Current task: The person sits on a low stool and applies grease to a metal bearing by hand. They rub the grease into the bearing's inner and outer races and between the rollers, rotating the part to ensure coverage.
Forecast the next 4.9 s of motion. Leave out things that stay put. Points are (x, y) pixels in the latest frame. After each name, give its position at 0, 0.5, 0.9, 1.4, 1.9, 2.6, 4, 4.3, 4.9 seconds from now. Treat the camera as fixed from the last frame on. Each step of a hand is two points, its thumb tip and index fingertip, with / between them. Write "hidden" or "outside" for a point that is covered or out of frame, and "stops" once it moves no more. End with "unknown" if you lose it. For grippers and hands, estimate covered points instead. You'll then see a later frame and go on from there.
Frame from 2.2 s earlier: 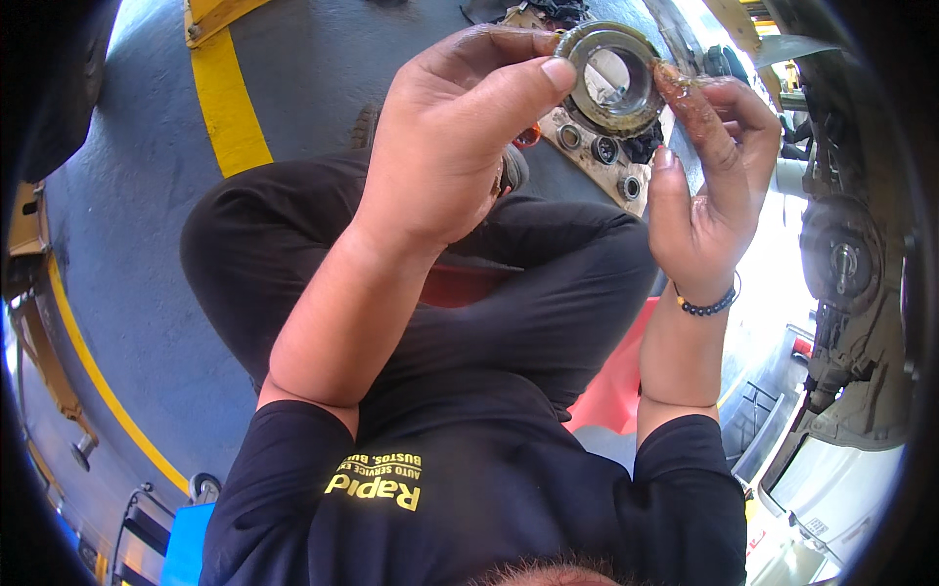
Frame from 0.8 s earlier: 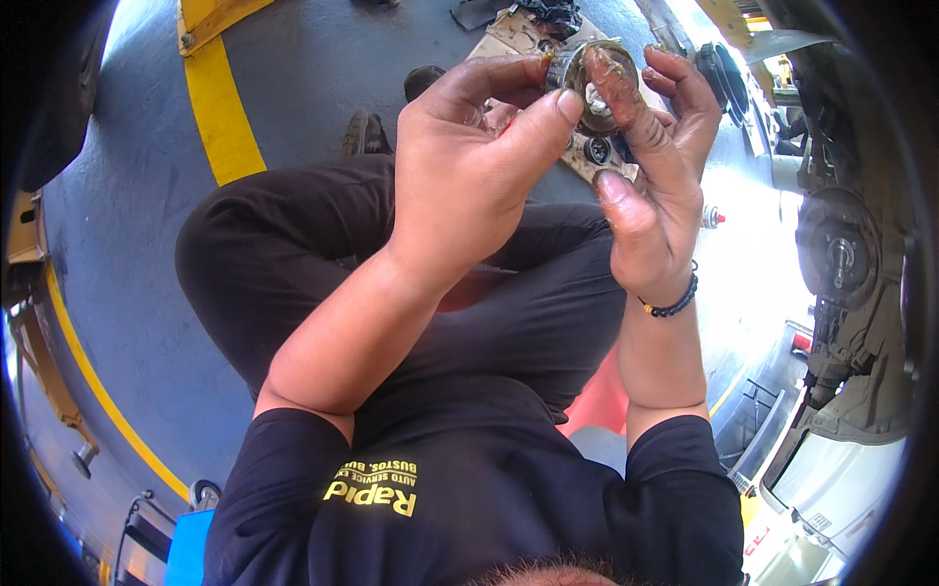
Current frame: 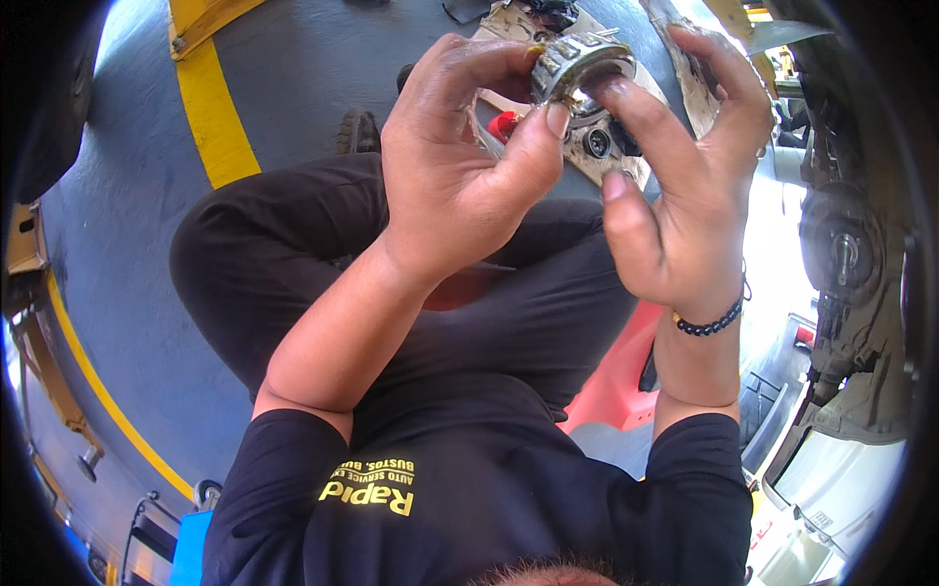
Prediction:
small tapered roller bearing: (582, 75) (570, 101) (481, 29) (455, 47) (589, 101) (580, 139) (567, 192) (572, 165) (546, 166)
left hand: (550, 119)/(532, 62) (549, 112)/(536, 91) (428, 52)/(473, 37) (395, 53)/(455, 17) (527, 77)/(549, 65) (325, 40)/outside (272, 72)/outside (269, 70)/outside (250, 77)/outside
right hand: (624, 178)/(611, 79) (595, 172)/(583, 105) (609, 222)/(523, 125) (536, 271)/(485, 143) (680, 110)/(622, 59) (617, 175)/(606, 124) (553, 250)/(600, 185) (562, 227)/(615, 163) (542, 224)/(579, 165)

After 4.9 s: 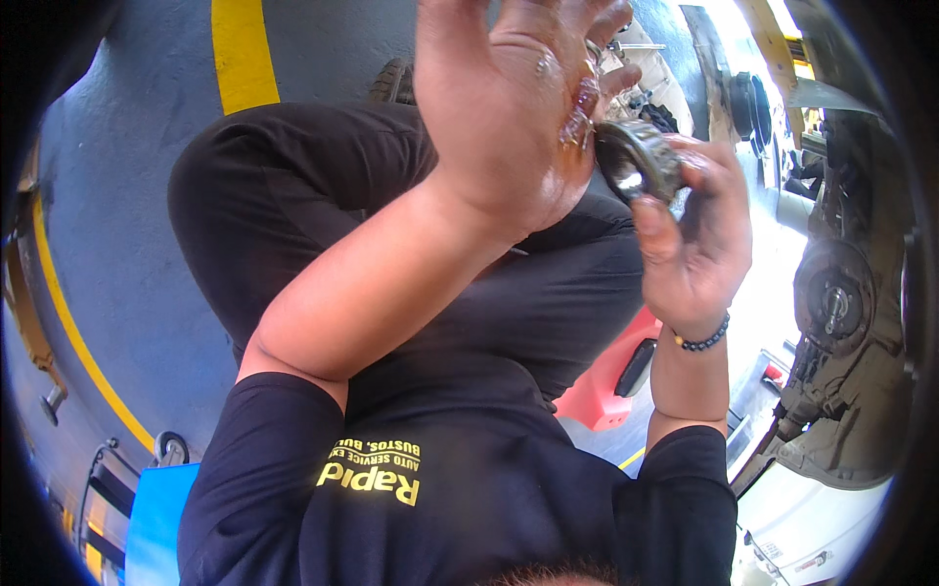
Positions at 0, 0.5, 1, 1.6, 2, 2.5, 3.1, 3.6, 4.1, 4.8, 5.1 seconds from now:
small tapered roller bearing: (638, 163) (644, 156) (646, 203) (666, 195) (657, 156) (624, 164) (685, 146) (688, 132) (642, 167) (620, 158) (630, 206)
left hand: outside outside outside outside (359, 21)/outside (298, 51)/outside outside outside outside (326, 23)/outside outside
right hand: (622, 216)/(668, 171) (679, 180)/(675, 134) (681, 221)/(675, 165) (727, 209)/(690, 152) (700, 191)/(693, 141) (632, 195)/(662, 154) (742, 179)/(708, 135) (726, 181)/(707, 141) (631, 223)/(664, 162) (567, 210)/(643, 173) (581, 261)/(644, 210)

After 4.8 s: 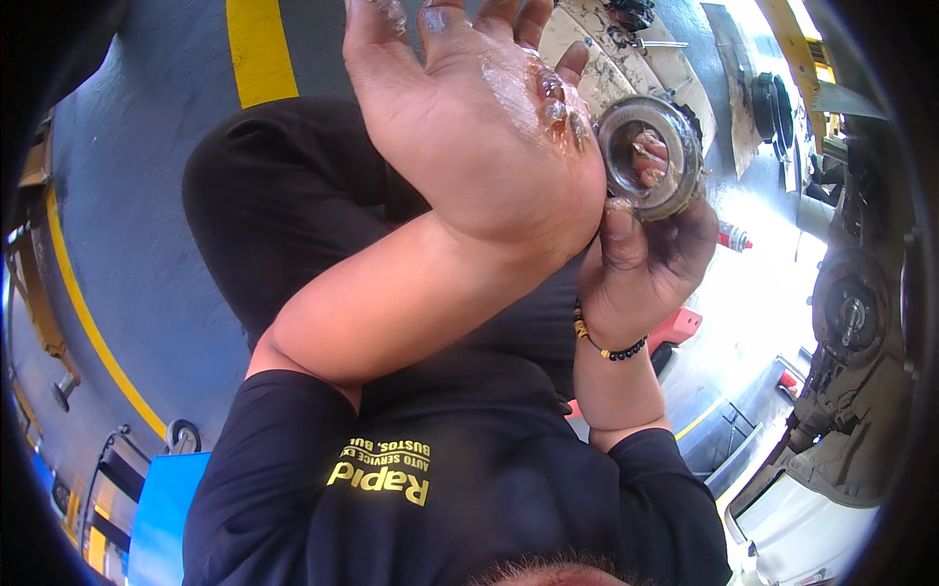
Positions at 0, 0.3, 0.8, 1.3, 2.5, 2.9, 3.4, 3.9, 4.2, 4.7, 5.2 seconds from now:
small tapered roller bearing: (647, 158) (656, 209) (650, 213) (662, 227) (585, 218) (610, 220) (688, 134) (736, 123) (719, 135) (700, 69) (671, 58)
left hand: (338, 14)/outside outside outside outside outside outside outside (690, 70)/(705, 99) (691, 115)/(692, 105) (701, 95)/(684, 65) (667, 80)/(655, 56)
right hand: (591, 211)/(670, 175) (604, 264)/(670, 214) (677, 233)/(677, 253) (678, 245)/(690, 254) (657, 223)/(593, 174) (680, 214)/(609, 169) (708, 198)/(729, 141) (746, 164)/(761, 160) (756, 166)/(758, 175) (736, 167)/(720, 94) (707, 158)/(701, 96)

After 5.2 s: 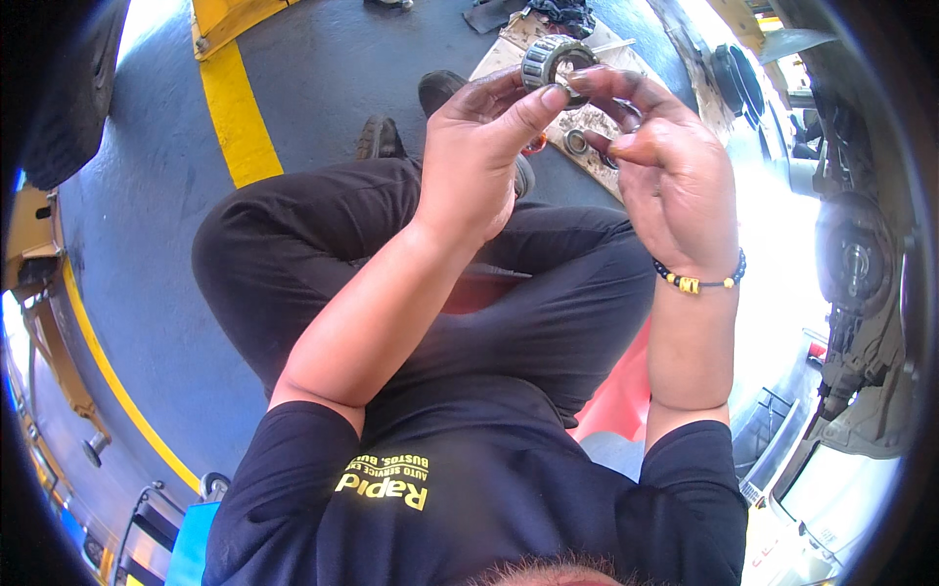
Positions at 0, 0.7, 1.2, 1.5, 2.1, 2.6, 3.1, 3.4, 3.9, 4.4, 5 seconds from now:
small tapered roller bearing: (559, 70) (570, 81) (604, 107) (624, 140) (621, 152) (607, 144) (605, 100) (619, 123) (619, 200) (576, 154) (542, 100)
left hand: (558, 93)/(551, 72) (547, 84)/(550, 78) (582, 99)/(580, 98) (607, 132)/(601, 123) (603, 143)/(601, 135) (596, 128)/(602, 127) (571, 99)/(570, 85) (596, 120)/(596, 103) (595, 174)/(606, 164) (561, 145)/(559, 144) (434, 71)/(493, 86)
right hand: (619, 153)/(595, 96) (669, 155)/(617, 97) (692, 144)/(643, 121) (696, 121)/(674, 89) (678, 157)/(656, 147) (717, 145)/(684, 116) (794, 258)/(690, 93) (730, 276)/(658, 108) (677, 245)/(652, 131) (580, 192)/(593, 162) (541, 108)/(546, 97)

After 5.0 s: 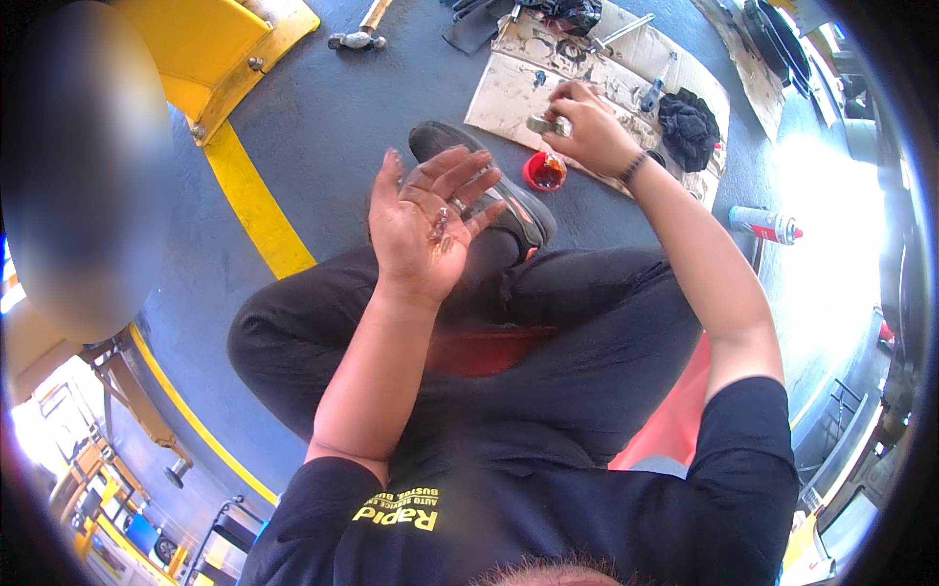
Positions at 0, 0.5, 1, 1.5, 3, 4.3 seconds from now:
small tapered roller bearing: (547, 126) (504, 107) stops
large tapered roller bearing: (683, 203) (683, 203) (683, 203) (683, 203) (692, 202) (629, 308)
left hand: (393, 156)/(464, 152) (345, 169)/(420, 135) (243, 249)/(325, 196) (121, 418)/(149, 344) (133, 185)/(227, 107) (514, 277)/(545, 171)
right hand: (548, 138)/(552, 120) (594, 75)/(534, 81) (628, 95)/(624, 91) (630, 100)/(621, 88) (681, 205)/(691, 200) (776, 111)/(655, 79)

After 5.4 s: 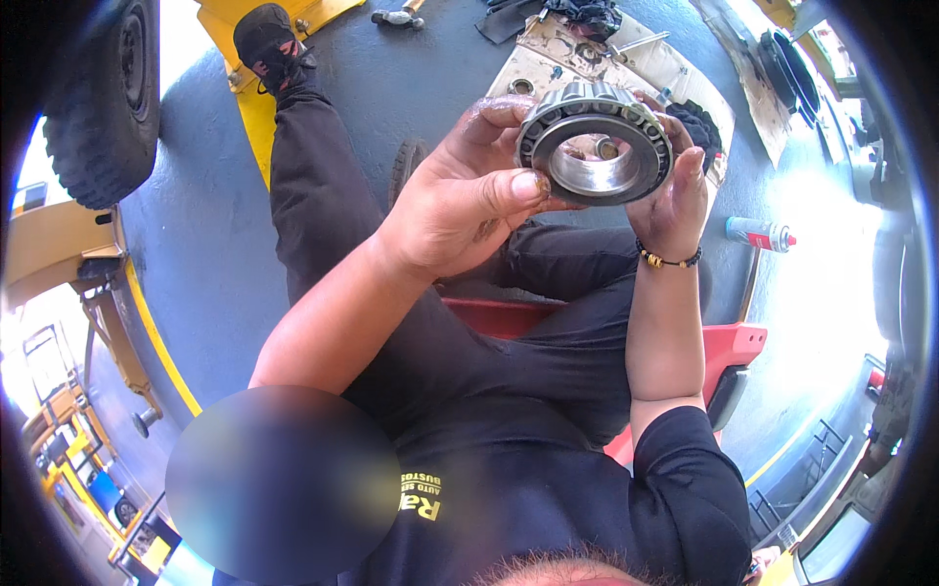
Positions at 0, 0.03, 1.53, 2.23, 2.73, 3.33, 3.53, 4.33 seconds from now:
large tapered roller bearing: (594, 145) (591, 144) (569, 156) (652, 246) (476, 51) (386, 52) (398, 55) (465, 140)
left hand: (525, 181)/(537, 95) (524, 183)/(535, 97) (564, 188)/(564, 104) (568, 319)/(606, 257) (440, 65)/(469, 54) (354, 70)/(402, 29) (358, 52)/(402, 23) (454, 72)/(512, 65)
right hand: (705, 151)/(636, 116) (705, 155)/(635, 119) (704, 205)/(654, 116) (701, 277)/(669, 194) (580, 145)/(580, 123) (576, 143)/(575, 121) (579, 145)/(576, 123) (618, 143)/(609, 112)

